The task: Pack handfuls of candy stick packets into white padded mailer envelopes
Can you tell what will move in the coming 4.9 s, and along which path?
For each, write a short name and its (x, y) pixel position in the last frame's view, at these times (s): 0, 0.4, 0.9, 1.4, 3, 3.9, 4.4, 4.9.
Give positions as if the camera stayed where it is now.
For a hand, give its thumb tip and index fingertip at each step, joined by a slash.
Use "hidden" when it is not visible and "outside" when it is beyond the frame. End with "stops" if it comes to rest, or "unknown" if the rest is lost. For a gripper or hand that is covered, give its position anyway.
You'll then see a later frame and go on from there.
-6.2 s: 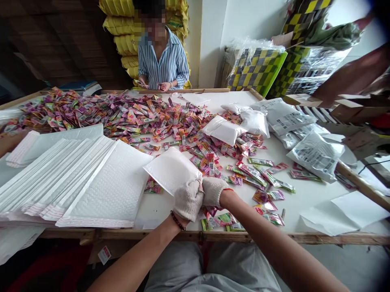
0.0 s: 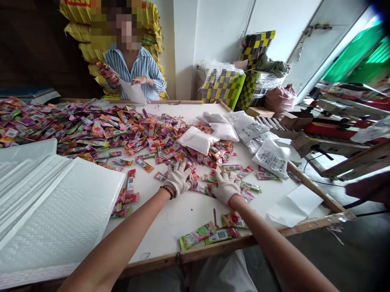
handful of candy stick packets: (196, 180) (185, 214) (180, 214) (160, 209) (175, 204) (163, 184) (157, 197) (174, 201)
small bunch of candy stick packets: hidden hidden hidden hidden (199, 210) (185, 179) (187, 168) (194, 174)
left hand: (195, 180)/(192, 165) (174, 209)/(170, 193) (169, 213)/(166, 217) (152, 207)/(160, 198) (166, 207)/(174, 196) (166, 188)/(159, 184) (151, 207)/(152, 197) (171, 211)/(173, 199)
right hand: (208, 180)/(213, 167) (209, 202)/(207, 188) (211, 212)/(210, 211) (207, 199)/(203, 194) (203, 216)/(200, 210) (184, 187)/(187, 184) (187, 164)/(186, 162) (194, 182)/(194, 181)

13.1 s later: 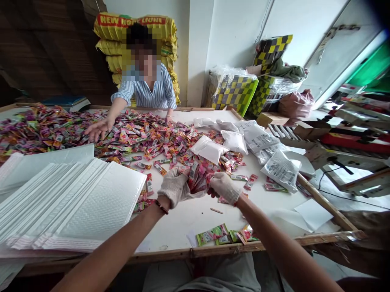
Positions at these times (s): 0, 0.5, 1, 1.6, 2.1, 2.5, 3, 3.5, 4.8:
white padded mailer envelope: (188, 188) (195, 170) (180, 194) (183, 195) (187, 203) (190, 208) (187, 197) (187, 190) hidden
handful of candy stick packets: (199, 176) (202, 158) hidden hidden hidden hidden hidden hidden hidden
small bunch of candy stick packets: hidden (210, 237) (210, 237) (208, 226) hidden hidden hidden hidden hidden
left hand: (190, 170)/(185, 174) (178, 161)/(176, 164) (196, 204)/(195, 203) (196, 217)/(195, 215) unknown
right hand: (207, 183)/(207, 188) (212, 164)/(219, 173) (213, 218)/(209, 222) (224, 229)/(214, 227) unknown

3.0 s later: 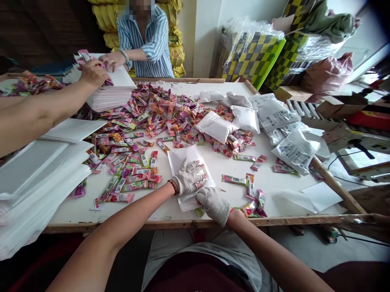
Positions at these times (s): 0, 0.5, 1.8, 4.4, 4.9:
left hand: (202, 186)/(206, 177) (195, 203)/(194, 192) (130, 141)/(125, 136) (114, 132)/(114, 132) (163, 167)/(165, 167)
right hand: (202, 203)/(200, 206) (217, 197)/(210, 197) unknown

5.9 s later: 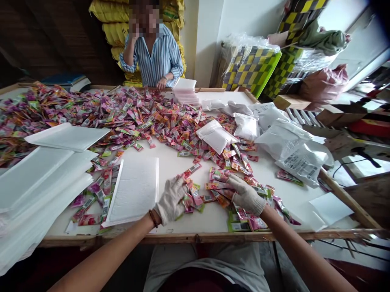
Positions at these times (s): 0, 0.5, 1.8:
handful of candy stick packets: (204, 193) (202, 196) (188, 198)
right hand: (226, 192)/(220, 180) (219, 177)/(217, 178) (208, 194)/(203, 189)

